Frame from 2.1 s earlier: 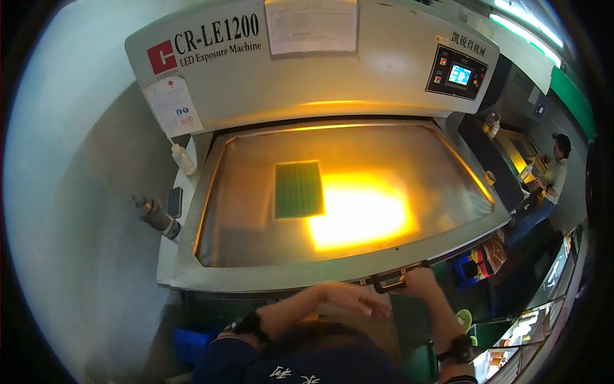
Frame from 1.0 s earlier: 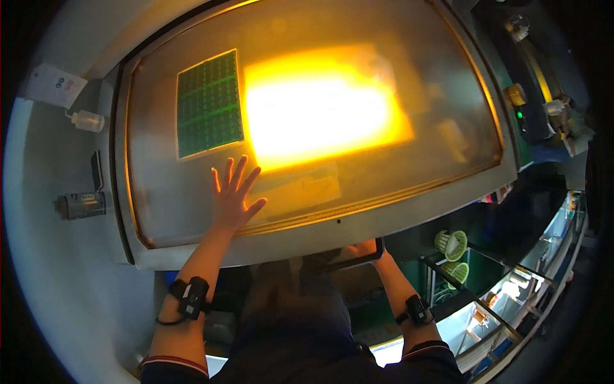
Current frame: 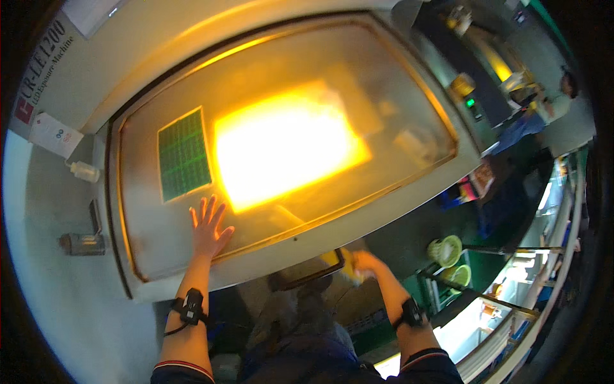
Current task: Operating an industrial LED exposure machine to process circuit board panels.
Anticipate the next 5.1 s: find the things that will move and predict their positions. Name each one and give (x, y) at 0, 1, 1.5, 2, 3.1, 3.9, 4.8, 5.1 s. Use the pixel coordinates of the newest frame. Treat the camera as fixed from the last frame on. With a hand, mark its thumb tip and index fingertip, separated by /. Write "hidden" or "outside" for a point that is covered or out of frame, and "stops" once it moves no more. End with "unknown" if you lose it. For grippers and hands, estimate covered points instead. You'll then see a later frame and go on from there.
flat yellow squeegee with dark edge: (326, 252) (203, 261) (167, 97) (130, 169) (166, 97) (262, 198) (230, 227) (180, 150)
left hand: (233, 227)/(223, 204) (200, 274)/(195, 251) (155, 137)/(161, 121) (173, 235)/(177, 213) (156, 136)/(160, 119) (212, 264)/(210, 237) (189, 267)/(190, 244) (152, 193)/(152, 177)
right hand: (355, 269)/(353, 265) (283, 242)/(269, 232) (225, 97)/(212, 94) (256, 204)/(235, 194) (227, 97)/(208, 94) (445, 113)/(454, 108) (386, 195)/(385, 198) (367, 268)/(363, 266)

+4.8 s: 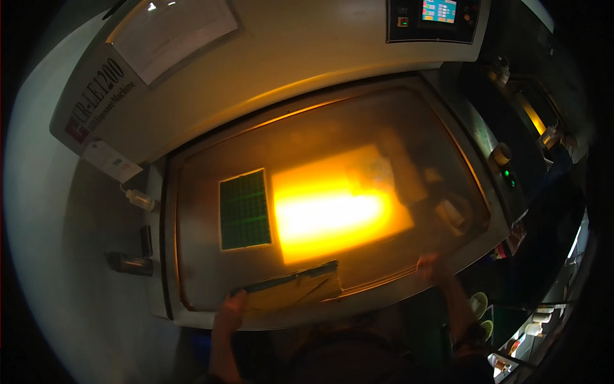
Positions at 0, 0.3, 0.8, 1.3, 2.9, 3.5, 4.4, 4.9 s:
flat yellow squeegee with dark edge: (288, 290) (244, 213) (284, 214) (311, 284) (308, 279) stops
left hand: (239, 311)/(245, 294) (210, 242)/(211, 227) (243, 239)/(252, 222) (267, 311)/(272, 291) (295, 298)/(299, 293) (296, 354)/(297, 354) (246, 280)/(249, 283) (243, 279)/(247, 281)
right hand: (421, 267)/(420, 270) (396, 327)/(393, 326) (388, 333)/(384, 330) (395, 315)/(393, 312) outside outside (357, 355)/(354, 355) (365, 320)/(364, 320)

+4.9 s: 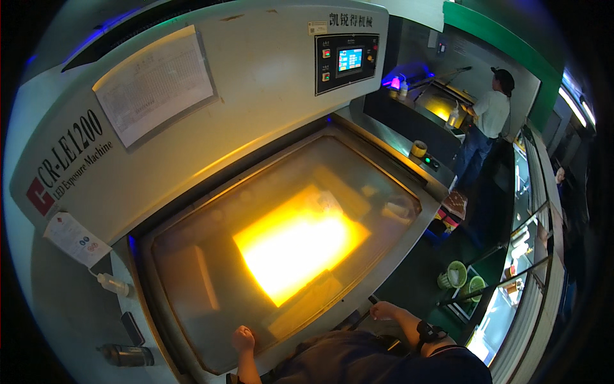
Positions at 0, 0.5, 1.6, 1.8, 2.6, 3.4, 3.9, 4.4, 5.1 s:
left hand: (246, 332)/(249, 332) (244, 330)/(248, 332) (244, 331)/(248, 333) (244, 331)/(248, 332) (244, 331)/(248, 332) (244, 330)/(248, 332) (244, 330)/(248, 332) (244, 330)/(248, 331) (254, 322)/(255, 323)
right hand: (374, 316)/(374, 317) (370, 313)/(370, 316) (370, 312)/(370, 315) (370, 313)/(369, 315) (370, 313)/(369, 315) (370, 313)/(370, 315) (370, 312)/(370, 315) (370, 313)/(370, 315) (378, 300)/(379, 304)

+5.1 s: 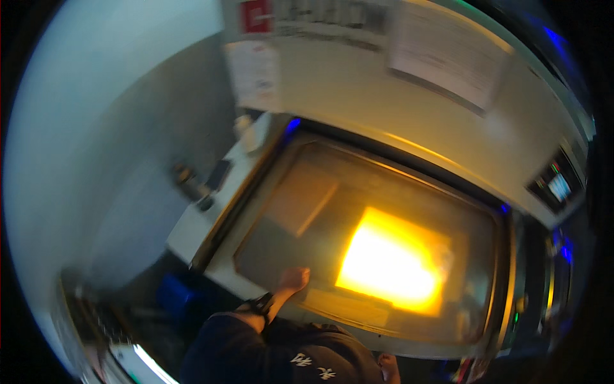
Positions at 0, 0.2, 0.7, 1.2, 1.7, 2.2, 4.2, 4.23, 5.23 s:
left hand: (307, 274)/(306, 275) (308, 274)/(306, 275) (307, 275)/(306, 276) (305, 275)/(304, 276) (300, 276)/(299, 277) (295, 271)/(295, 274) stops
right hand: (382, 359)/(379, 362) (385, 352)/(382, 355) (387, 355)/(384, 358) (385, 356)/(382, 358) (375, 358)/(373, 362) (372, 360)/(370, 361) stops

